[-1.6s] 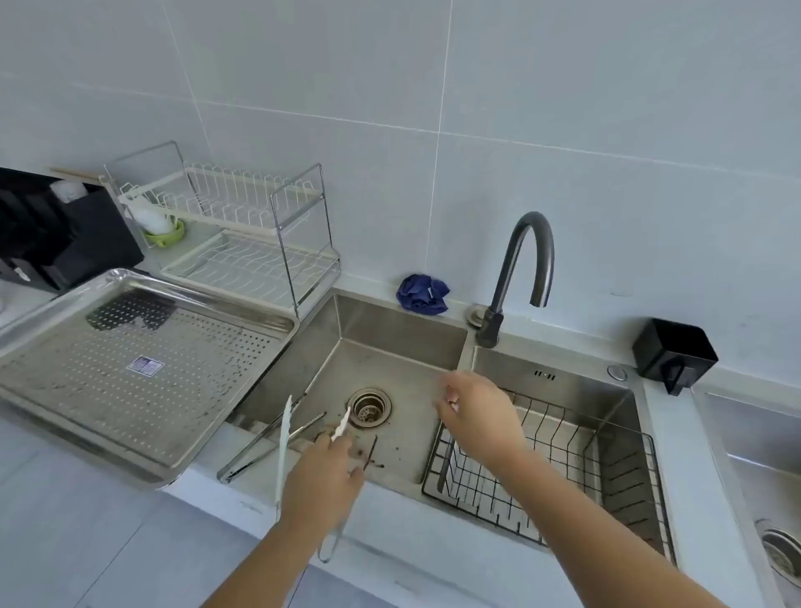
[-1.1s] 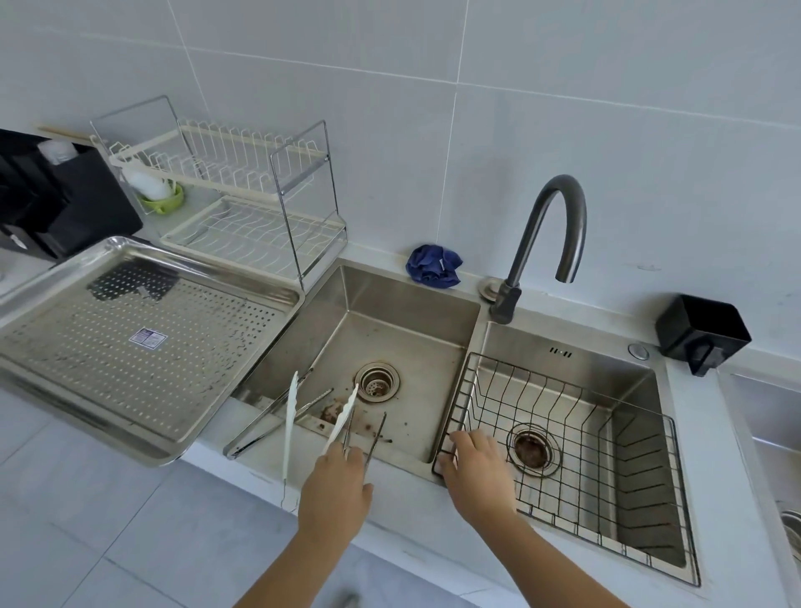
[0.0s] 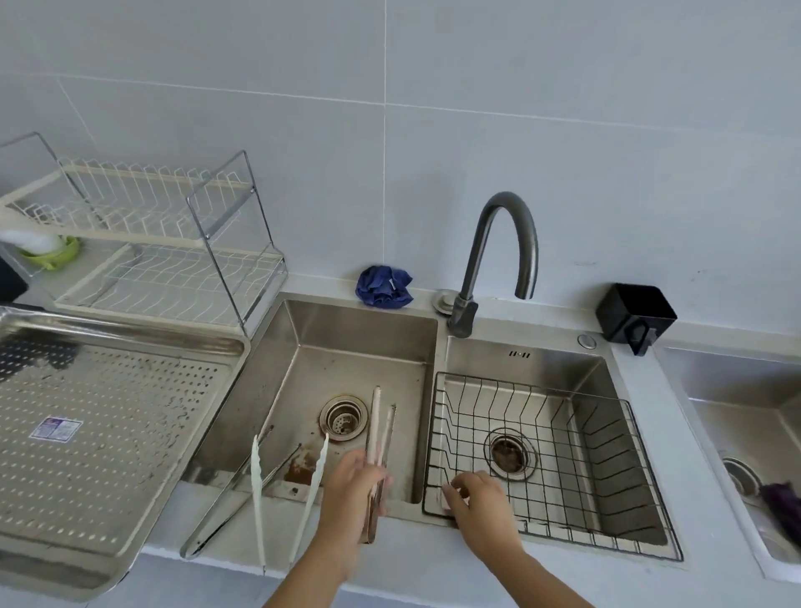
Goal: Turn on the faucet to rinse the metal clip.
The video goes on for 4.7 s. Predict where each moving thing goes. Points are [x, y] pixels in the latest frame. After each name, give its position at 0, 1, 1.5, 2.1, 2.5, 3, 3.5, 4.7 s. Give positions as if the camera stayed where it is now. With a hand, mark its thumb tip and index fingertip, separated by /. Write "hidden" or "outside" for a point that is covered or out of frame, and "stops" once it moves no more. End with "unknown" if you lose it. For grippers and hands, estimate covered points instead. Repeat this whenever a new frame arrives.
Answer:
small metal tongs: [377, 461] [402, 388] [398, 389] [399, 390] [398, 391] [428, 391] [438, 391] [458, 391]
left hand: [384, 469]/[385, 460] [408, 395]/[402, 373] [401, 395]/[399, 370] [404, 396]/[401, 373] [404, 396]/[400, 373] [428, 422]/[434, 399] [435, 421]/[446, 402] [448, 428]/[460, 422]
right hand: [446, 486]/[447, 493] [471, 305]/[463, 310] [478, 305]/[466, 316] [477, 308]/[468, 318] [478, 321]/[473, 319] [478, 368]/[463, 370] [456, 350]/[451, 366] [482, 366]/[470, 368]

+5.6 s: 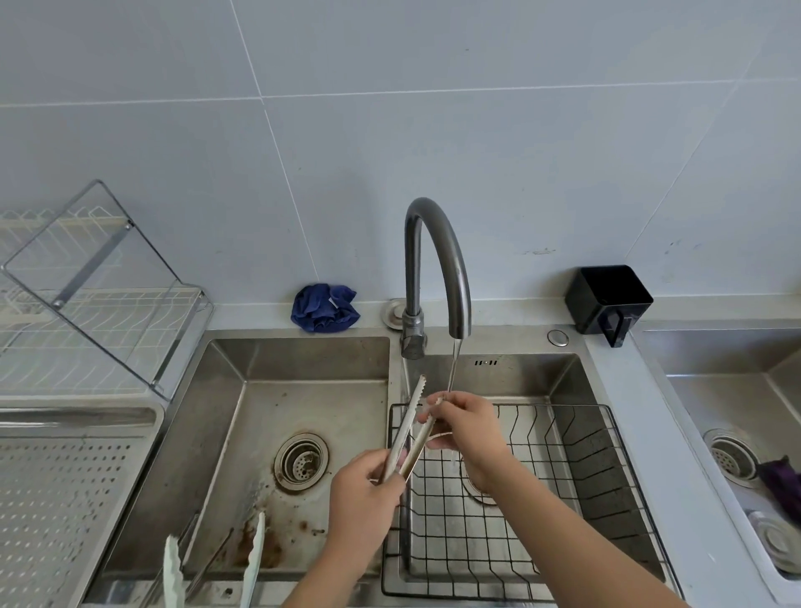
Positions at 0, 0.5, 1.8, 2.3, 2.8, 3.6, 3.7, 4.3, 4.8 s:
small metal tongs: [407, 443] [411, 438] [411, 443] [414, 419] [430, 433] [450, 414] [449, 418] [427, 437] [431, 430]
left hand: [398, 478]/[413, 456] [403, 474]/[409, 466] [393, 484]/[399, 471] [409, 455]/[412, 447] [423, 433]/[429, 440] [434, 425]/[453, 434] [435, 428]/[457, 437] [433, 451]/[434, 467] [433, 447]/[440, 459]
right hand: [432, 409]/[425, 407] [440, 400]/[426, 404] [443, 404]/[433, 414] [432, 397]/[426, 416] [436, 398]/[442, 406] [441, 430]/[447, 436] [437, 437]/[437, 440] [457, 393]/[445, 403] [461, 401]/[446, 399]

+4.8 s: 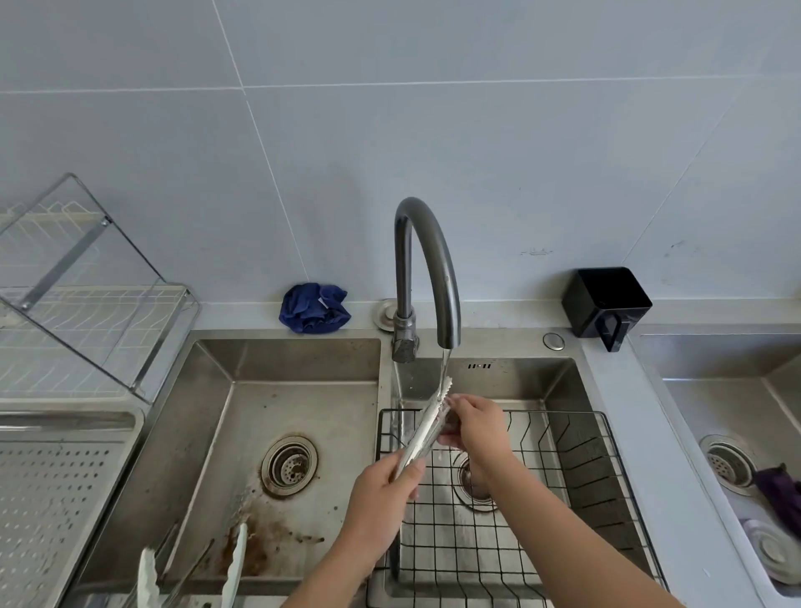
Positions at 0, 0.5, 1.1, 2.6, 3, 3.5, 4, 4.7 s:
small metal tongs: [421, 439] [418, 433] [411, 439] [395, 440] [405, 439] [398, 444] [407, 428] [422, 439]
left hand: [421, 459]/[429, 470] [413, 449]/[423, 465] [404, 457]/[410, 464] [384, 455]/[394, 447] [394, 469]/[399, 443] [394, 473]/[401, 465] [401, 458]/[403, 459] [420, 428]/[425, 436]
right hand: [453, 408]/[438, 406] [444, 406]/[434, 405] [437, 410]/[425, 410] [427, 415]/[422, 410] [439, 402]/[427, 412] [426, 401]/[421, 410] [439, 385]/[425, 396] [437, 375]/[423, 387]

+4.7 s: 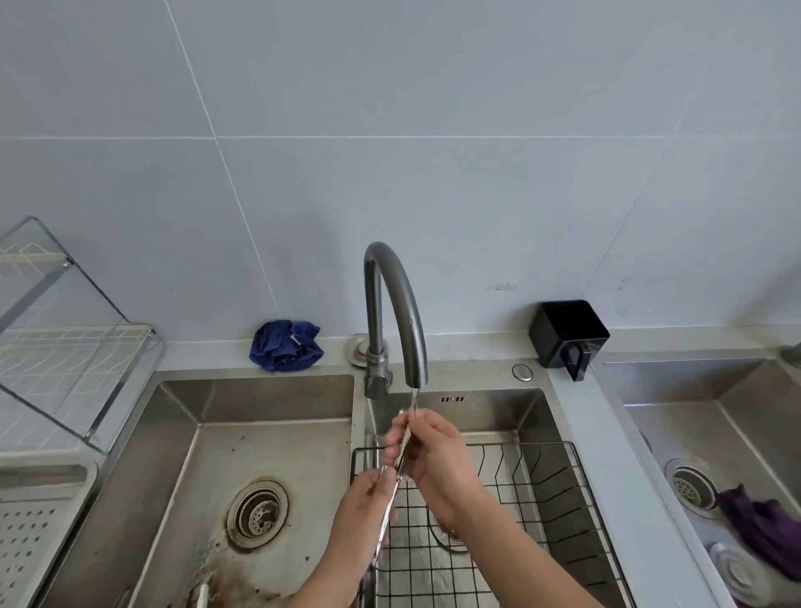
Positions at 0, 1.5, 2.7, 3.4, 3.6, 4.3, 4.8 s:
small metal tongs: [394, 479] [429, 499] [421, 491] [366, 413] [343, 414] [458, 473] [505, 523]
left hand: [392, 468]/[398, 475] [405, 414]/[426, 422] [392, 421]/[404, 427] [344, 386]/[348, 382] [336, 377]/[349, 378] [375, 430]/[381, 427] [405, 550]/[391, 493]
right hand: [408, 411]/[394, 425] [433, 453]/[424, 470] [408, 448]/[400, 452] [367, 384]/[372, 417] [347, 405]/[354, 416] [453, 510]/[459, 460] [503, 546]/[521, 520]

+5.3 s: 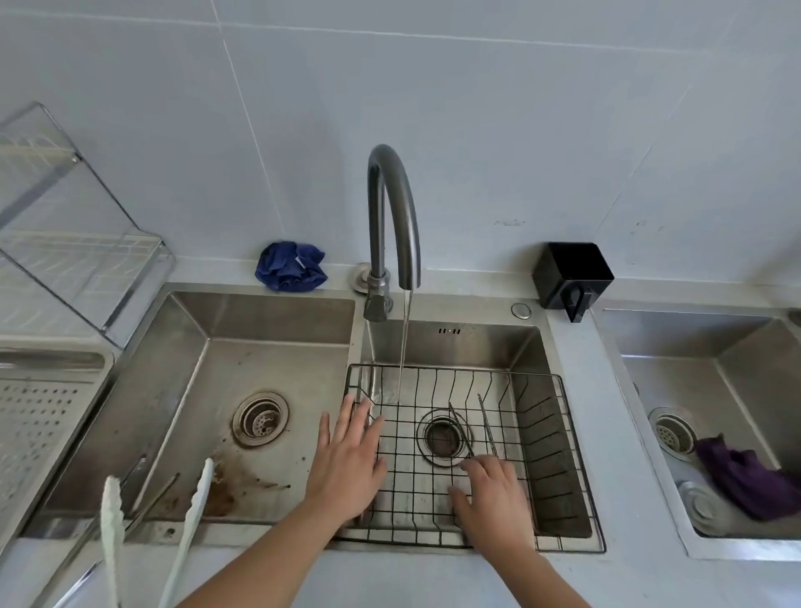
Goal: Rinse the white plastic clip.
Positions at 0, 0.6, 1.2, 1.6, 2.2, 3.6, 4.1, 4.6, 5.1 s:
white plastic tongs: [149, 545] [149, 545] [152, 548] [205, 477] [352, 442] [361, 405] [363, 392] stops
left hand: [384, 456]/[380, 415] [254, 498]/[232, 462] [205, 530]/[189, 534] [253, 484]/[246, 462] [349, 414]/[342, 400] [359, 444]/[367, 422] [360, 437]/[369, 423] [360, 425]/[368, 423] [369, 419]/[375, 415]
right hand: [451, 483]/[459, 462] [407, 486]/[415, 471] [410, 487]/[415, 467] [408, 489]/[411, 468] [405, 383]/[388, 384] [383, 368]/[381, 351] [388, 359]/[379, 372] [392, 382]/[379, 368] [400, 365]/[390, 365]

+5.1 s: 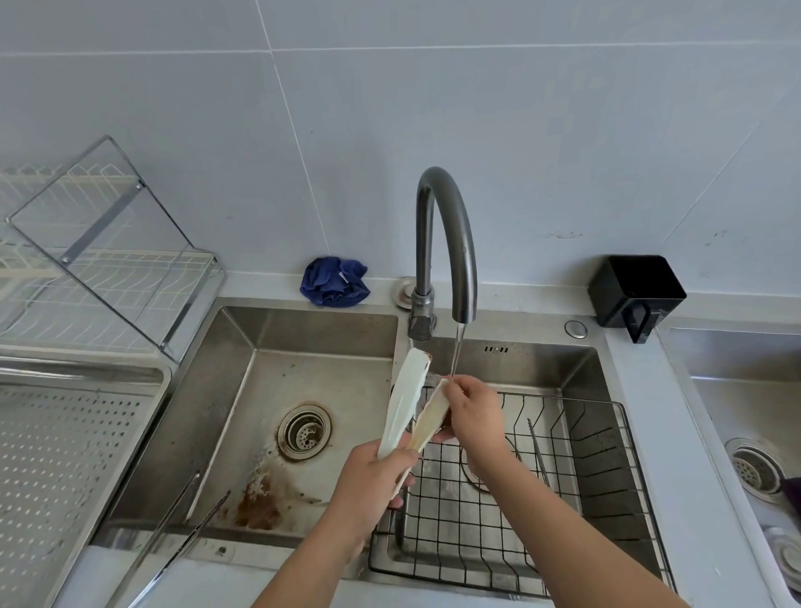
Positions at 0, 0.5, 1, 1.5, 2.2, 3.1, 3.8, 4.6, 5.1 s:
white plastic tongs: [411, 414] [409, 414] [400, 435] [405, 420] [419, 392] [404, 405] [416, 403] [434, 392] [424, 407]
left hand: [418, 453]/[422, 446] [413, 451]/[417, 445] [414, 441]/[426, 450] [423, 426]/[434, 433] [417, 425]/[424, 429] [403, 412]/[418, 431] [412, 405]/[417, 428] [424, 378]/[445, 395] [402, 388]/[443, 415]
right hand: [447, 390]/[436, 390] [444, 384]/[436, 377] [449, 370]/[422, 393] [418, 391]/[423, 368] [444, 377]/[437, 375] [443, 338]/[422, 359] [443, 344]/[438, 369] [455, 333]/[427, 360] [450, 363]/[445, 373]

